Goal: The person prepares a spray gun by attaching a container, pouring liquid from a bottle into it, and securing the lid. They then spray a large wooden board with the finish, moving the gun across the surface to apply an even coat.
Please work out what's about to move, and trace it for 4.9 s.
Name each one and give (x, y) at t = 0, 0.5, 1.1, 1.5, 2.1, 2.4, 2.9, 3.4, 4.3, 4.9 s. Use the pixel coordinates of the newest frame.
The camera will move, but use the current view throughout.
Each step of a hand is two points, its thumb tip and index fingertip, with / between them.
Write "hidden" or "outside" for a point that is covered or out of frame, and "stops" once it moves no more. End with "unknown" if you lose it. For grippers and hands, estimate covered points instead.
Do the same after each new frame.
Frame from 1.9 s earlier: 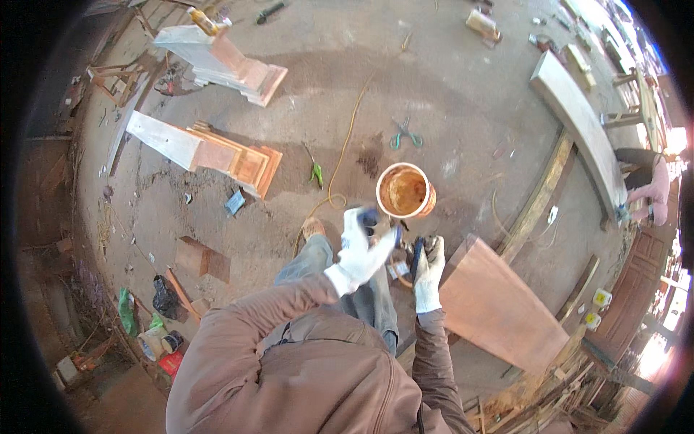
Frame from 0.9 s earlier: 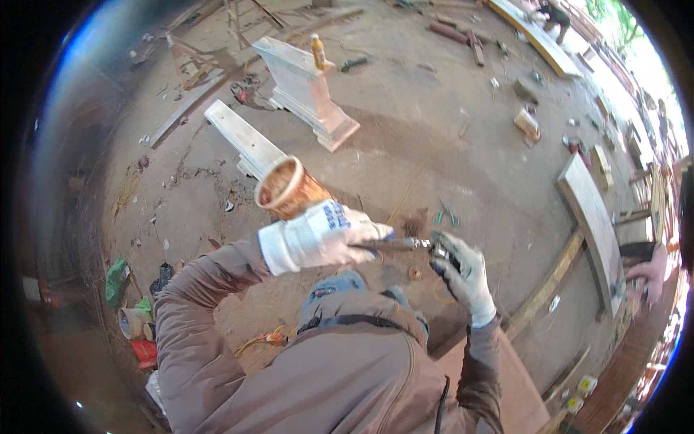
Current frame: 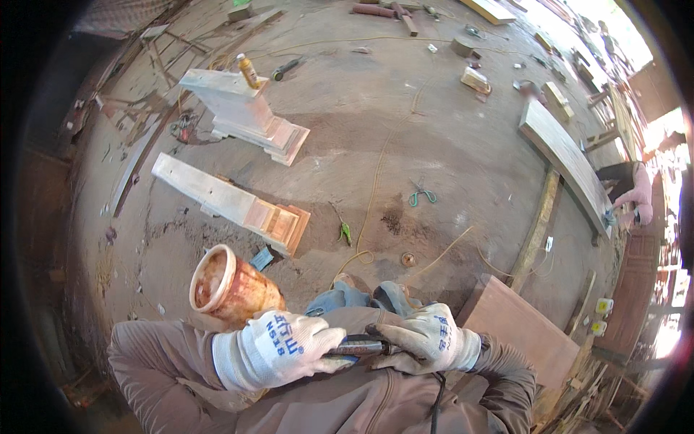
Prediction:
spray gun with stained cup: (252, 298) (334, 155) (281, 131) (280, 103) (264, 137) (268, 151) (283, 104) (338, 99) (414, 80) (323, 51)
plastic bottle of amber finish: (248, 73) (248, 73) (248, 73) (248, 73) (253, 74) (280, 30) outside (310, 4) (311, 12) (326, 11)
white bottle cap: (241, 58) (241, 58) (241, 58) (241, 58) (241, 54) (273, 8) outside hidden hidden hidden
thin yellow air hose: (439, 258) (410, 224) (341, 167) (336, 105) (259, 192) (264, 217) (361, 148) (432, 107) (439, 45) (391, 30)
left hand: (344, 371)/(331, 341) (335, 232)/(290, 175) (284, 137)/(263, 138) (276, 108)/(258, 112) (265, 142)/(249, 152) (274, 152)/(261, 164) (286, 107)/(285, 119) (362, 106)/(359, 112) (422, 72)/(419, 80) (336, 38)/(326, 54)
right hand: (384, 363)/(376, 328) (364, 248)/(367, 226) (359, 143)/(359, 109) (329, 63)/(322, 40) (247, 71)/(246, 58) (276, 19)/(279, 16) outside (284, 24)/(290, 32) (289, 17)/(277, 24) (325, 18)/(302, 8)

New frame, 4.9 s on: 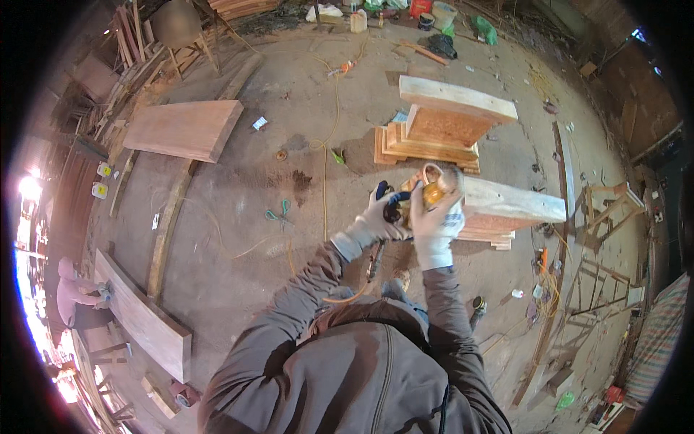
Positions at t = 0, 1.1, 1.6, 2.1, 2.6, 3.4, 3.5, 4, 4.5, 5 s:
spray gun with stained cup: (410, 191) (415, 282) (407, 243) (360, 222) (346, 220) (349, 223) (351, 224) (339, 212) (342, 225) (340, 242)
plastic bottle of amber finish: (429, 197) (400, 255) (381, 239) (363, 239) (356, 236) (356, 242) (358, 243) (330, 241) (371, 247) (390, 237)
thin yellow air hose: (342, 301) (316, 226) (292, 270) (274, 286) (272, 288) (270, 288) (271, 288) (274, 291) (271, 290) (271, 281)
left hand: (408, 232)/(407, 198) (397, 275)/(405, 236) (383, 263)/(376, 218) (367, 261)/(352, 223) (359, 258)/(345, 227) (360, 262)/(345, 231) (361, 264)/(345, 232) (352, 247)/(332, 224) (344, 251)/(332, 237) (334, 260)/(328, 253)
right hand: (424, 188)/(462, 176) (404, 249)/(408, 234) (401, 231)/(383, 206) (363, 242)/(347, 220) (363, 231)/(347, 216) (364, 237)/(347, 222) (363, 240)/(346, 228) (321, 259)/(333, 220) (356, 252)/(369, 225) (394, 251)/(384, 220)

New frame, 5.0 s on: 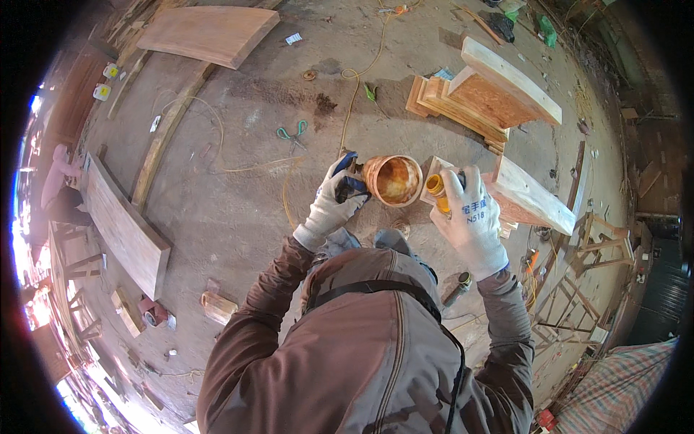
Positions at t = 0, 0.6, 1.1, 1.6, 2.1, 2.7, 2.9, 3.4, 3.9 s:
spray gun with stained cup: (377, 179) (377, 187) (378, 187) (375, 187) (373, 186) (376, 178) (374, 166) (384, 132) (374, 141)
plastic bottle of amber finish: (447, 192) (465, 208) (472, 203) (471, 202) (472, 201) (441, 180) (437, 184) (396, 155) (382, 149)
left hand: (365, 198)/(360, 188) (366, 204)/(361, 196) (368, 206)/(362, 195) (365, 206)/(361, 195) (364, 206)/(359, 194) (366, 201)/(365, 189) (368, 194)/(366, 178) (384, 183)/(374, 149) (390, 183)/(374, 151)
right hand: (443, 208)/(447, 171) (436, 212)/(428, 175) (445, 205)/(432, 170) (445, 200)/(429, 169) (443, 197)/(428, 169) (427, 187)/(442, 153) (421, 184)/(449, 157) (374, 152)/(405, 136) (371, 159)/(389, 116)

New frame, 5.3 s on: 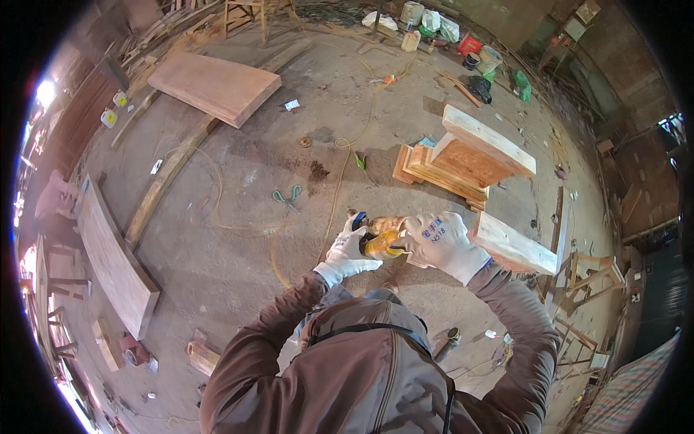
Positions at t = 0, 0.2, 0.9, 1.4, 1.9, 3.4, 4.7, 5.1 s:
spray gun with stained cup: (380, 226) (385, 221) (392, 232) (398, 228) (419, 221) (267, 194) (271, 154) (278, 119)
plastic bottle of amber finish: (385, 245) (386, 242) (396, 251) (400, 246) (413, 243) (494, 224) hidden hidden
round brown cup lid: (306, 141) (306, 141) (306, 141) (306, 141) (306, 141) (306, 141) (309, 144) (287, 83)
thin yellow air hose: (275, 266) (277, 257) (284, 264) (296, 256) (324, 249) (284, 217) (252, 149) (245, 130)
left hand: (378, 263)/(369, 232) (381, 261)/(375, 226) (388, 270)/(384, 232) (393, 268)/(392, 228) (412, 251)/(412, 222) (264, 197)/(255, 192) (270, 152)/(261, 159) (278, 121)/(270, 124)
right hand: (408, 243)/(411, 223) (412, 244)/(415, 224) (412, 245)/(420, 227) (419, 234)/(433, 230) (444, 233)/(454, 225) (472, 182)/(478, 169) (312, 154)/(307, 145) (296, 96)/(286, 88)

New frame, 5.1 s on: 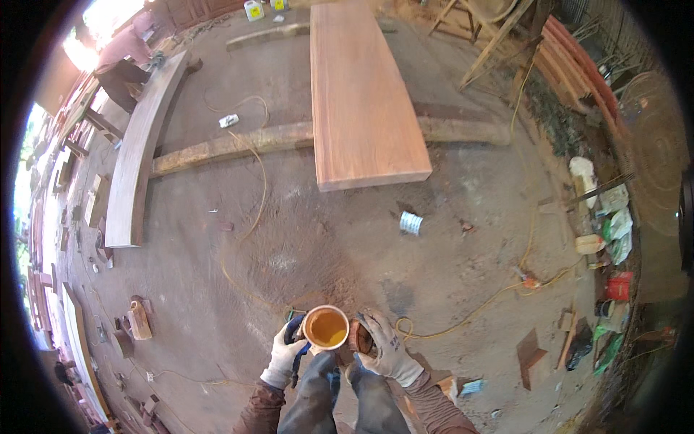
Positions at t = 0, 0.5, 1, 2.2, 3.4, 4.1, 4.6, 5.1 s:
spray gun with stained cup: (317, 329) (382, 365) (375, 425) outside (388, 408) (435, 386) (475, 397) outside
round brown cup lid: (361, 337) outside outside outside outside outside (529, 433) hidden
thin yellow air hose: (260, 301) (235, 387) (190, 411) (178, 382) (201, 403) (226, 383) (251, 395) (221, 380)
left hand: (307, 341)/(303, 319) (346, 382)/(341, 330) (332, 431)/(348, 374) (333, 428)/(358, 374) (359, 415)/(355, 355) (407, 382)/(405, 327) (451, 403)/(443, 359) outside/(443, 413)
right hand: (360, 348)/(365, 315) outside/(421, 417) outside outside (426, 415)/(462, 364) (465, 385)/(489, 352) (516, 403)/(561, 344) outside

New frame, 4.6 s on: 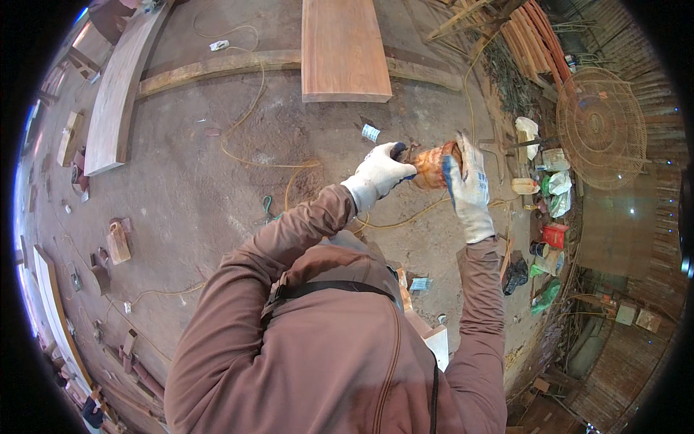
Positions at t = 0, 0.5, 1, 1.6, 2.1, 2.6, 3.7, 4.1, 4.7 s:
spray gun with stained cup: (425, 166) (410, 208) (426, 183) (425, 156) (433, 145) (432, 150) (412, 143) (416, 142) (408, 141)
round brown cup lid: (455, 163) (445, 217) (462, 183) (454, 152) (460, 142) (460, 146) (453, 133) (457, 134) (451, 129)
thin yellow air hose: (287, 190) (281, 163) (272, 173) (264, 196) (288, 189) (310, 187) (314, 171) (323, 170) (303, 168)
left hand: (414, 168)/(405, 154) (395, 192)/(410, 181) (411, 175)/(417, 158) (416, 156)/(408, 149) (426, 154)/(413, 131) (406, 136)/(403, 130) (389, 141)/(397, 146) (394, 139)/(402, 144) (385, 137)/(393, 145)
right hand: (446, 159)/(462, 136) (424, 242)/(428, 205) (443, 197)/(457, 155) (448, 146)/(454, 124) (456, 121)/(456, 108) (454, 143)/(457, 118) (421, 181)/(425, 170) (422, 174)/(424, 173) (416, 193)/(426, 182)

